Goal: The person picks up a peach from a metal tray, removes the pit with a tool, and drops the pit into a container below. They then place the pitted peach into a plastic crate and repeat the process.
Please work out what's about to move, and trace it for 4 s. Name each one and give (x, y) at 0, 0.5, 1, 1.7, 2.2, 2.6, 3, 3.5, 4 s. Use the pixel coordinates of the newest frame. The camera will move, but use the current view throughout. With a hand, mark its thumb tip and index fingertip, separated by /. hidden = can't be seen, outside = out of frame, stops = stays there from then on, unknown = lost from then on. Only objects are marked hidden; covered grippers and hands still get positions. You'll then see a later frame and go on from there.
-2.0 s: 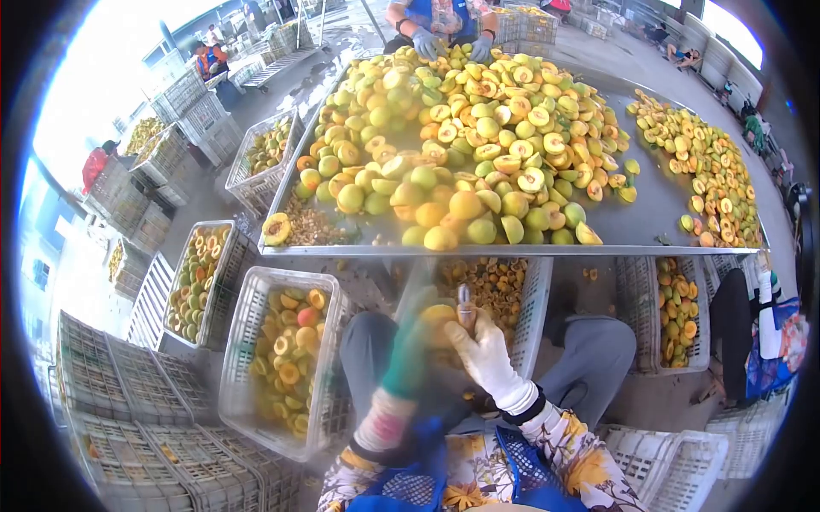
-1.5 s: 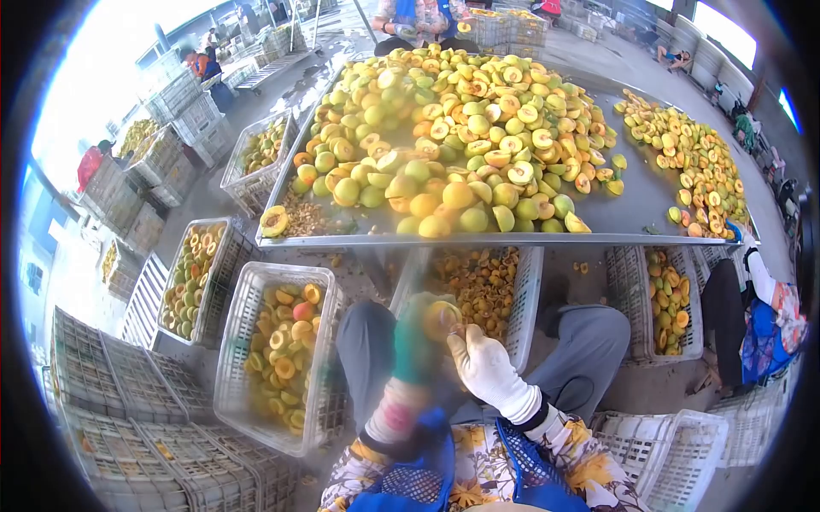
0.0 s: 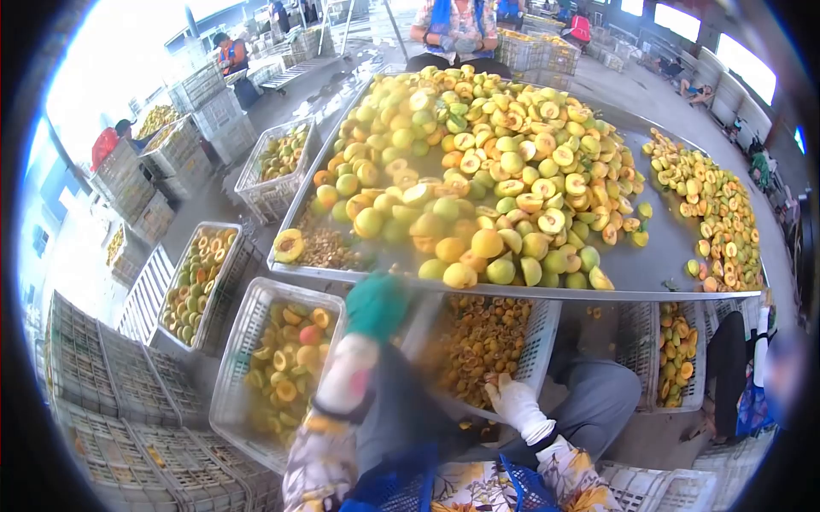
metal pitting tool with wooden handle: (493, 383) (479, 398) (495, 374) (470, 400) (468, 399) (468, 392) (458, 396) (445, 406) (495, 391)
yellow-green peach half: (433, 270) (424, 264) (431, 339) (454, 377) (467, 380) (464, 373) (454, 371) (447, 380) hidden
left hand: (409, 294)/(399, 282) (431, 254)/(415, 241) (393, 315)/(435, 311) (450, 362)/(456, 354) (472, 366)/(478, 365) (468, 362)/(471, 363) (456, 359)/(458, 359) (427, 362)/(445, 361) (397, 321)/(389, 303)
right hand: (490, 388)/(501, 385) (481, 400)/(488, 394) (495, 393)/(496, 384) (460, 403)/(461, 411) (471, 401)/(470, 419) (466, 393)/(475, 415) (460, 387)/(466, 413) (457, 393)/(444, 422) (490, 398)/(500, 397)

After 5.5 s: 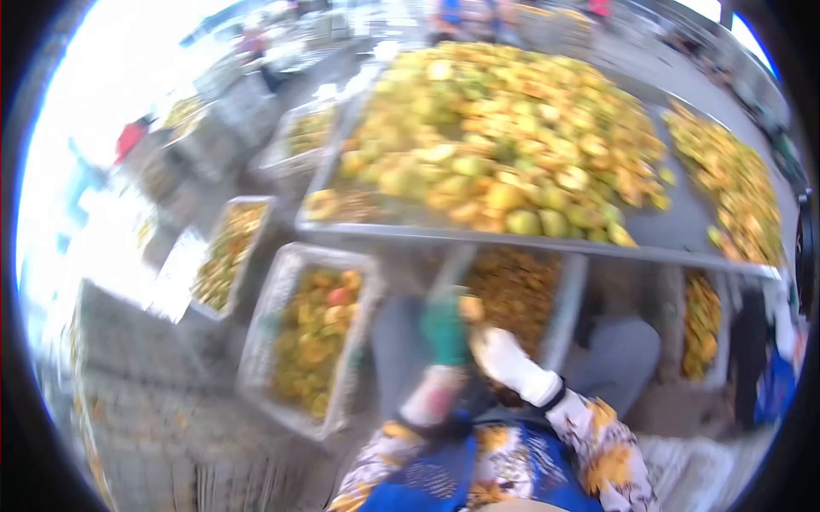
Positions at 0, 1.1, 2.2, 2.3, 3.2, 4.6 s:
metal pitting tool with wooden handle: (477, 333) (500, 334) (485, 310) (484, 312) (488, 328) (522, 324)
yellow peach half: (469, 307) (332, 294) hidden hidden hidden hidden
yellow-orange peach half: hidden hidden (465, 292) (470, 298) (492, 309) hidden
left hand: (460, 300)/(467, 295) (332, 290)/(327, 286) (430, 268)/(465, 266) (440, 276)/(468, 273) (489, 285)/(497, 288) (403, 182)/(401, 170)
right hand: (479, 341)/(477, 343) (499, 341)/(513, 340) (484, 320)/(491, 322) (482, 320)/(496, 325) (494, 321)/(478, 343) (519, 320)/(520, 337)

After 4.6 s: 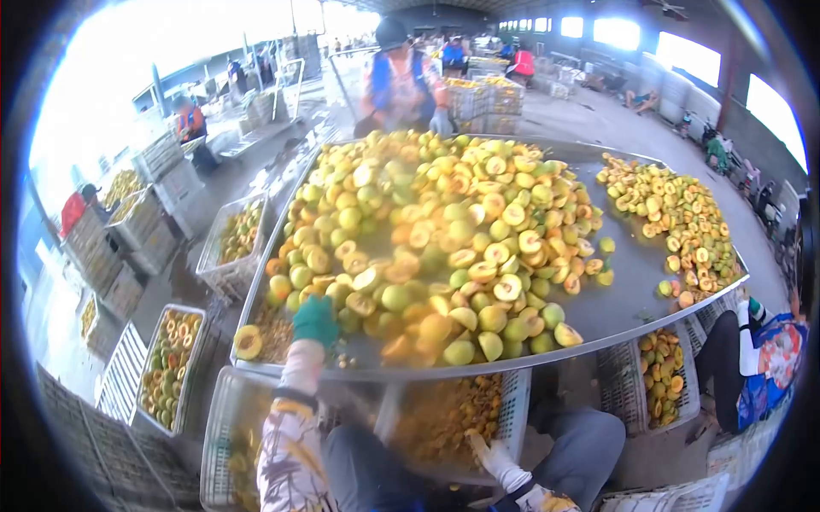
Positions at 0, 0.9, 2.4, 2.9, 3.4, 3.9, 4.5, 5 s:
metal pitting tool with wooden handle: (475, 440) (441, 474) (434, 492) (469, 446) (468, 441) (458, 453) (453, 454) (494, 441)
yellow-green peach half: (328, 315) (424, 446) (405, 452) hidden hidden hidden hidden hidden
orange peach half: hidden (318, 324) (318, 324) (318, 324) (325, 340) (399, 443) (440, 466) hidden
left hand: (333, 318)/(329, 303) (409, 447)/(419, 432) (374, 442)/(387, 437) (311, 333)/(303, 327) (330, 339)/(321, 329) (358, 421)/(399, 419) (406, 445)/(431, 444) (382, 419)/(397, 427)
right hand: (471, 439)/(475, 451) (440, 486)/(454, 483) (449, 486)/(434, 511) (466, 454)/(478, 457) (464, 439)/(463, 453) (457, 465)/(465, 455) (455, 462)/(454, 463) (488, 448)/(486, 458)

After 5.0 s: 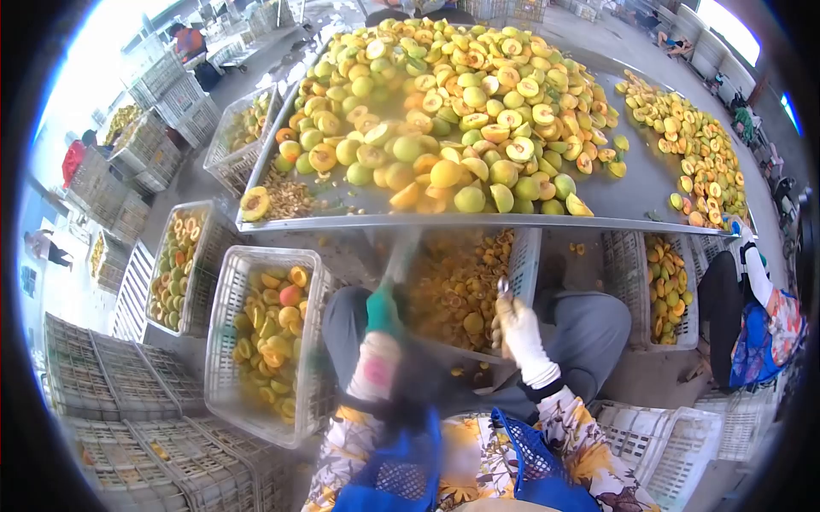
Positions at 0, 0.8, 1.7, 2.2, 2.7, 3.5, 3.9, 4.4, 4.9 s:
metal pitting tool with wooden handle: (504, 296) (548, 255) (438, 324) (438, 343) (475, 333) (480, 309) (433, 297) (430, 325) (430, 333)
orange peach half: hidden hidden (427, 306) (437, 312) (297, 319) hidden hidden hidden hidden
yellow-green peach half: hidden hidden hidden hidden hidden (370, 145) (400, 275) (419, 308) (415, 309)
left hand: (388, 271)/(403, 281) (492, 319)/(491, 316) (422, 292)/(424, 286) (435, 295)/(438, 295) (290, 304)/(290, 292) (379, 150)/(368, 143) (357, 243)/(397, 242) (396, 286)/(406, 278) (381, 282)/(396, 279)
right hand: (497, 302)/(494, 317) (546, 251)/(539, 266) (436, 334)/(449, 332) (431, 340)/(435, 356) (468, 331)/(475, 329) (475, 310)/(481, 308) (436, 309)/(443, 301) (423, 334)/(428, 321) (450, 322)/(433, 354)

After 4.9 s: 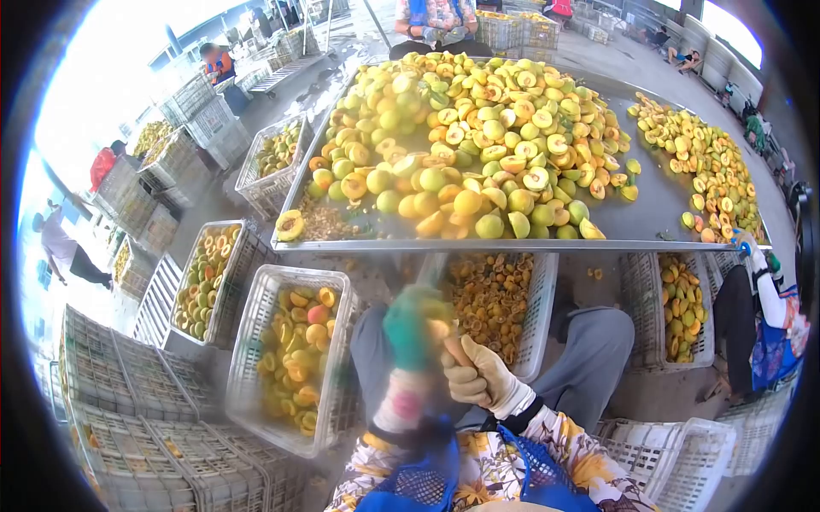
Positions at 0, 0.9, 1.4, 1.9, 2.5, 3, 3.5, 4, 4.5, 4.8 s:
metal pitting tool with wooden handle: (451, 342) (482, 338) (452, 316) (433, 333) (437, 316) (452, 340) (447, 350) (457, 333) (482, 333) (494, 322)
green peach half: (388, 201) (384, 209) (381, 307) (415, 321) (421, 328) (436, 329) (442, 333) (397, 320) hidden hidden
left hand: (408, 295)/(421, 294) (392, 209)/(388, 202) (349, 291)/(381, 283) (397, 315)/(407, 301) (418, 321)/(431, 312) (430, 321)/(432, 307) (439, 314)/(448, 319) (369, 301)/(387, 300) (312, 342)/(305, 331) (292, 394)/(281, 384)
right hand: (469, 333)/(453, 361) (481, 343)/(488, 342) (449, 332)/(450, 334) (429, 341)/(442, 345) (427, 335)/(432, 321) (445, 350)/(461, 345) (442, 349)/(445, 363) (464, 329)/(451, 351) (483, 334)/(494, 335) (491, 323)/(497, 328)

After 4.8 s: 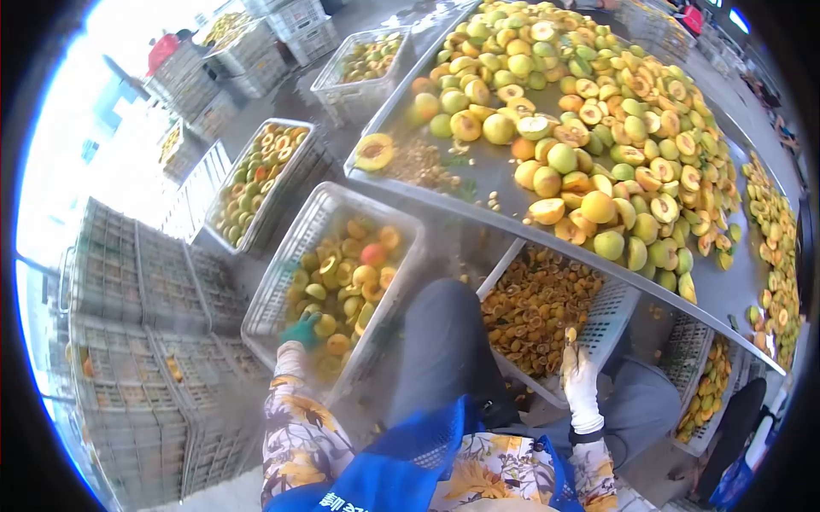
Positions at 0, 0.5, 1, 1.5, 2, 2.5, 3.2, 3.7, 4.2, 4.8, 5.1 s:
metal pitting tool with wooden handle: (570, 348) (576, 354) (573, 366) (628, 351) (592, 404) (572, 418) (566, 406) (569, 395) (558, 378) (562, 367) (564, 393)
orange peach half: (547, 211) (547, 211) (556, 204) (592, 347) (588, 382) (569, 379) (562, 371) (566, 366) (554, 359) (559, 344) (566, 367)
left hand: (321, 340)/(311, 324) (369, 305)/(368, 293) (560, 216)/(556, 191) (595, 347)/(599, 316) (589, 368)/(604, 358) (575, 378)/(582, 365) (570, 366)/(577, 357) (574, 361)/(580, 351) (554, 337)/(572, 341) (557, 330)/(569, 323) (578, 354)/(580, 350)
right hand: (569, 350)/(569, 353) (579, 343)/(565, 352) (568, 366)/(575, 364) (611, 362)/(606, 339) (582, 416)/(591, 408) (571, 426)/(565, 419) (564, 411)/(557, 409) (558, 402)/(556, 398) (551, 385)/(560, 387) (555, 377)/(563, 377) (566, 393)/(552, 414)

